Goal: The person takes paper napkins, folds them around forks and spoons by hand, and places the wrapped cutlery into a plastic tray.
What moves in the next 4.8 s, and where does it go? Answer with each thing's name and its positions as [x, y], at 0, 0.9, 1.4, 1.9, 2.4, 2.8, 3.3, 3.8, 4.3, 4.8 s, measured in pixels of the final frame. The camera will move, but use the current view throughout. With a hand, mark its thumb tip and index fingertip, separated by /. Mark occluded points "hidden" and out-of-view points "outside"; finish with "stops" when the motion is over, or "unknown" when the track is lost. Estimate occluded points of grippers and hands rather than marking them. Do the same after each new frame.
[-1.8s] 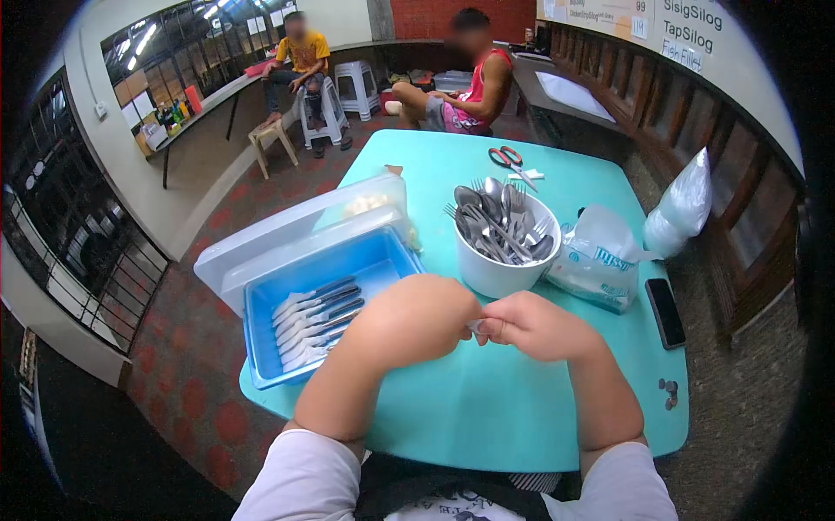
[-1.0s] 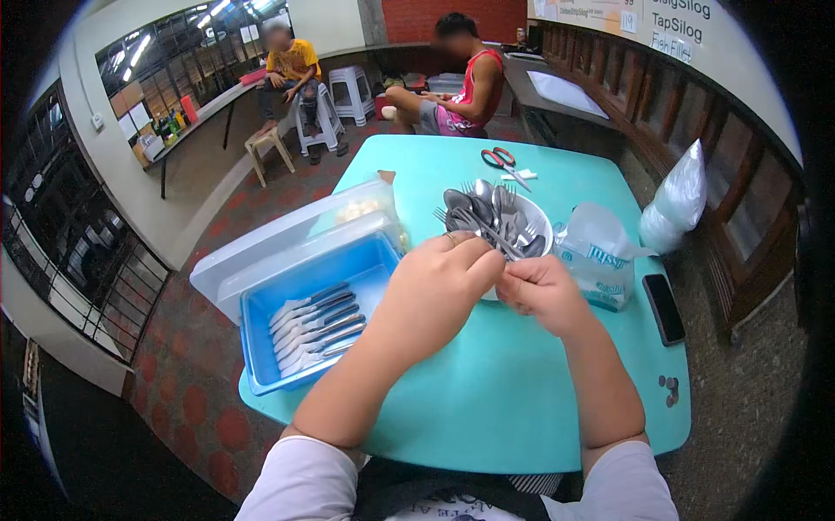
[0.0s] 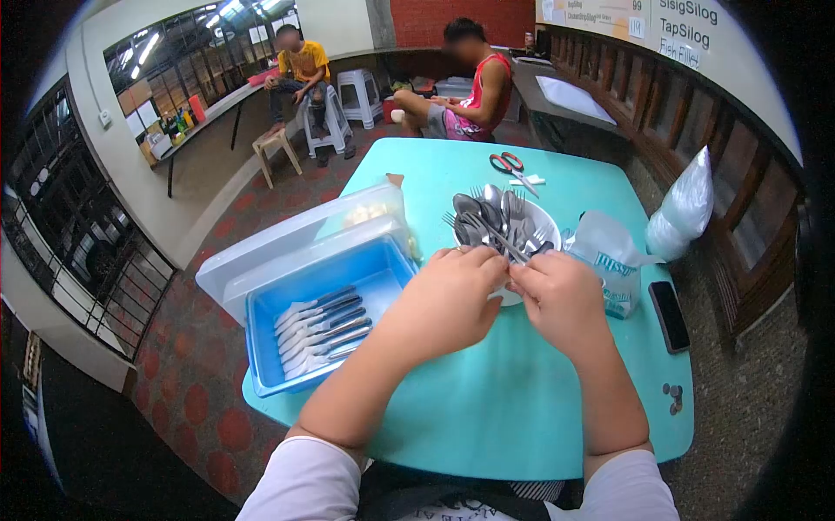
napkin-wrapped cutlery set: hidden [522, 286] [529, 290] [526, 297] [522, 306] [524, 347] [523, 384] [522, 409] [533, 408] [427, 389]
left hand: [488, 298]/[502, 269] [500, 301]/[510, 282] [510, 297]/[519, 280] [509, 296]/[509, 285] [502, 318]/[509, 300] [498, 364]/[504, 346] [504, 402]/[508, 388] [513, 420]/[522, 401] [515, 418]/[525, 399] [505, 415]/[513, 401]
right hand: [518, 284]/[520, 277] [526, 290]/[534, 284] [537, 294]/[546, 293] [531, 298]/[533, 287] [537, 307]/[536, 294] [526, 351]/[532, 346] [529, 395]/[533, 387] [540, 409]/[544, 401] [537, 413]/[541, 413] [538, 398]/[533, 406]

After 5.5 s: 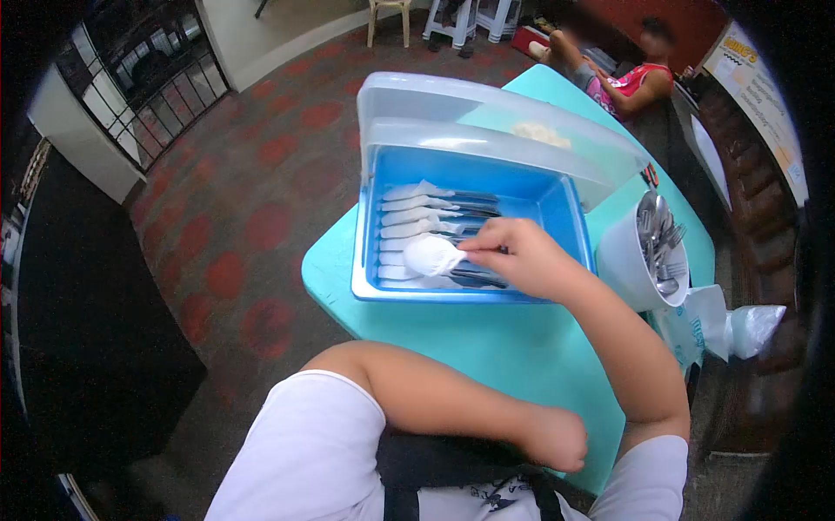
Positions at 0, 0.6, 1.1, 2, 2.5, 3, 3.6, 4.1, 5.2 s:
napkin-wrapped cutlery set: [446, 255] [423, 276] [419, 279] [443, 268] stops
white paper napkin: [707, 317] [707, 317] [707, 317] [703, 314] [662, 417] [620, 459] [588, 382] [593, 371] [593, 391]
left hand: [559, 464]/[559, 456] [555, 461]/[555, 455] [552, 457]/[551, 452] [568, 430]/[574, 421] [605, 443]/[662, 412] [615, 458]/[622, 443] [596, 356]/[599, 333] [589, 348]/[594, 331] [575, 365]/[594, 365]
right hand: [470, 260]/[463, 251] [443, 282]/[430, 265] [444, 284]/[433, 268] [717, 352]/[725, 345] [641, 458]/[649, 450] [654, 439]/[649, 429] [624, 375]/[630, 369] [633, 373]/[637, 364] [640, 380]/[634, 380]

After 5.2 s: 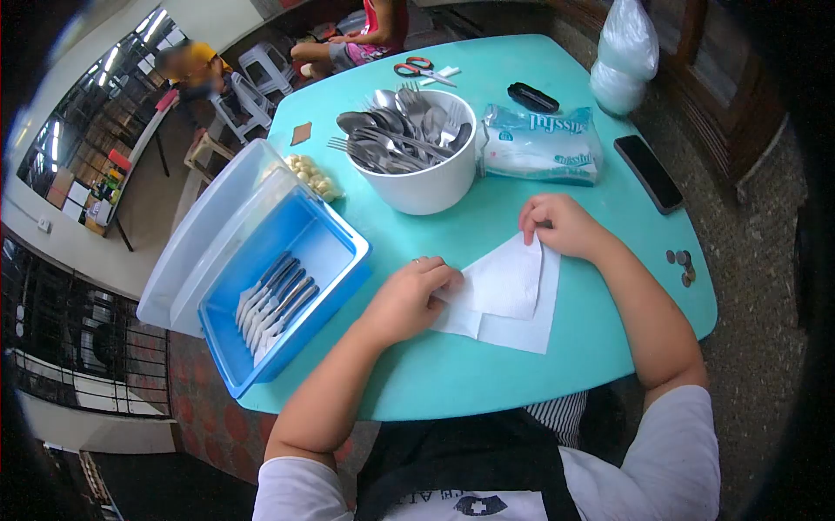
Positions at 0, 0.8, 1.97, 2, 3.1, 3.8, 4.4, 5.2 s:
white paper napkin: [504, 294] [497, 306] [496, 295] [496, 295] [520, 291] [489, 302] stops
metal spoon: hidden hidden hidden hidden hidden [413, 136] outside [502, 269]
left hand: [434, 303]/[455, 284] [440, 307]/[455, 276] [398, 325]/[422, 300] [394, 328]/[419, 303] [514, 309]/[518, 258] [497, 273]/[505, 273] [486, 260]/[489, 225] [480, 252]/[489, 244]
right hand: [544, 235]/[534, 242] [482, 281]/[468, 262] [553, 261]/[551, 221] [553, 261]/[551, 221] [561, 213]/[559, 206] [415, 138]/[416, 132] [458, 28]/[461, 24] [456, 147]/[459, 141]

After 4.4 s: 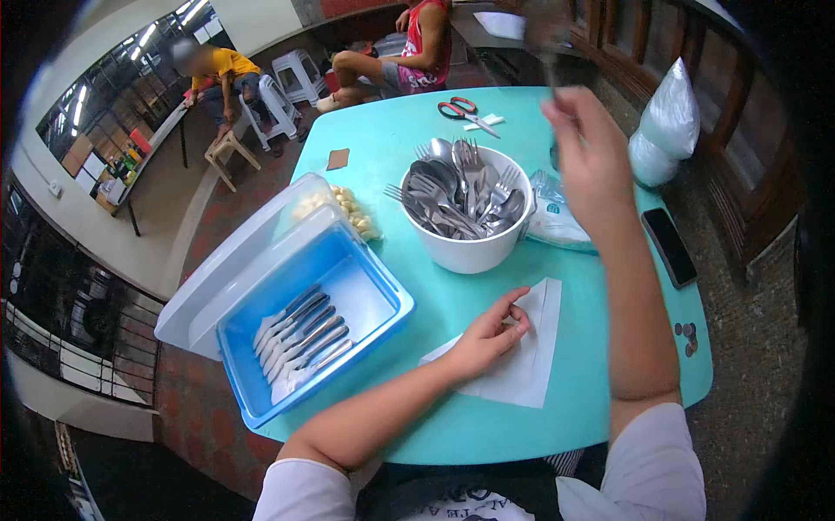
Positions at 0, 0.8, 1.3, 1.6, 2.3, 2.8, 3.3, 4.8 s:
white paper napkin: [517, 358] [517, 358] [517, 358] [517, 358] [517, 358] [517, 358] [517, 358] [497, 335]
metal spoon: [549, 65] [535, 336] [539, 343] [542, 333] [542, 343] [544, 343] [538, 351] [540, 362]
metal fork: hidden hidden [453, 199] [446, 180] [493, 89] [545, 339] [536, 348] [540, 362]
left hand: [523, 327]/[527, 291] [519, 318]/[526, 311] [495, 294]/[525, 316] [494, 294]/[523, 305] [500, 299]/[527, 317] [504, 303]/[526, 316] [506, 306]/[525, 325] [475, 330]/[451, 310]
right hand: [554, 114]/[557, 110] [523, 226]/[524, 218] [468, 217]/[469, 208] [464, 193]/[466, 190] [509, 123]/[501, 119] [558, 359]/[559, 342] [546, 350]/[551, 368] [542, 365]/[551, 382]

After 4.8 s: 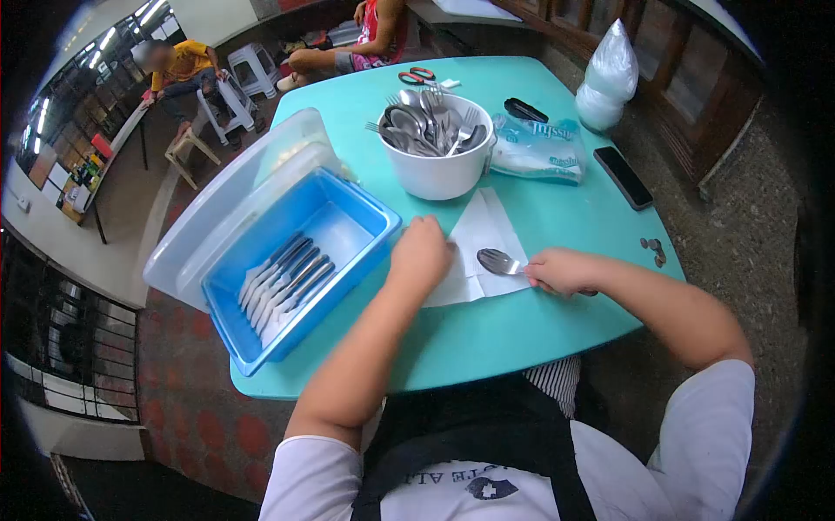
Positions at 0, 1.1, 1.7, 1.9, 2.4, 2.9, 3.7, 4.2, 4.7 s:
white paper napkin: [476, 255] [472, 265] [481, 265] [483, 262] [467, 203] [468, 183] [498, 274] [498, 274] [487, 274]
metal spoon: [522, 270] [510, 264] [512, 265] [512, 266] [501, 230] [479, 223] [518, 315] [511, 316] [514, 294]
metal fork: [522, 270] [509, 262] [510, 263] [510, 265] [497, 228] [478, 222] [515, 310] [509, 313] [512, 290]
left hand: [456, 249]/[431, 234] [466, 247]/[455, 239] [482, 253]/[475, 238] [473, 257]/[460, 245] [462, 216]/[446, 212] [448, 208]/[444, 200] [498, 276]/[499, 261] [488, 273]/[492, 264] [481, 254]/[491, 243]
right hand: [525, 271]/[536, 289] [514, 265]/[528, 278] [514, 265]/[527, 279] [514, 267]/[527, 282] [508, 234]/[519, 249] [487, 232]/[491, 244] [501, 267]/[492, 235] [510, 261]/[514, 255] [505, 260]/[504, 252]

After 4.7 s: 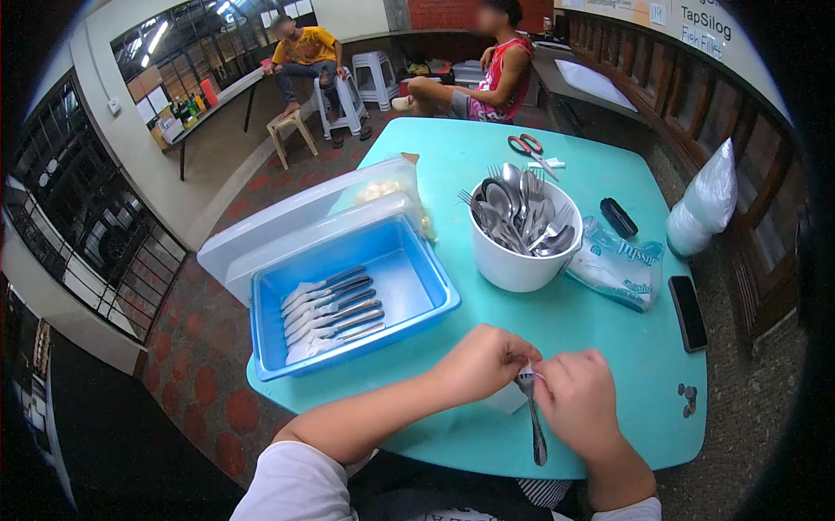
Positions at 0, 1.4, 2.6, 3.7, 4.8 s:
white paper napkin: [519, 384] [548, 396] [522, 424] [526, 439] [536, 314]
metal spoon: [535, 414] [554, 434] [550, 470] [581, 478] [584, 294]
metal fork: [534, 410] [554, 434] [553, 470] [581, 475] [584, 292]
left hand: [521, 365]/[536, 357] [525, 369]/[541, 367] [530, 384]/[533, 375] [526, 421]/[523, 417] [514, 309]/[511, 319]
right hand: [540, 382]/[543, 373] [550, 373]/[553, 356] [530, 411]/[546, 413] [535, 422]/[557, 422] [522, 386]/[531, 369]

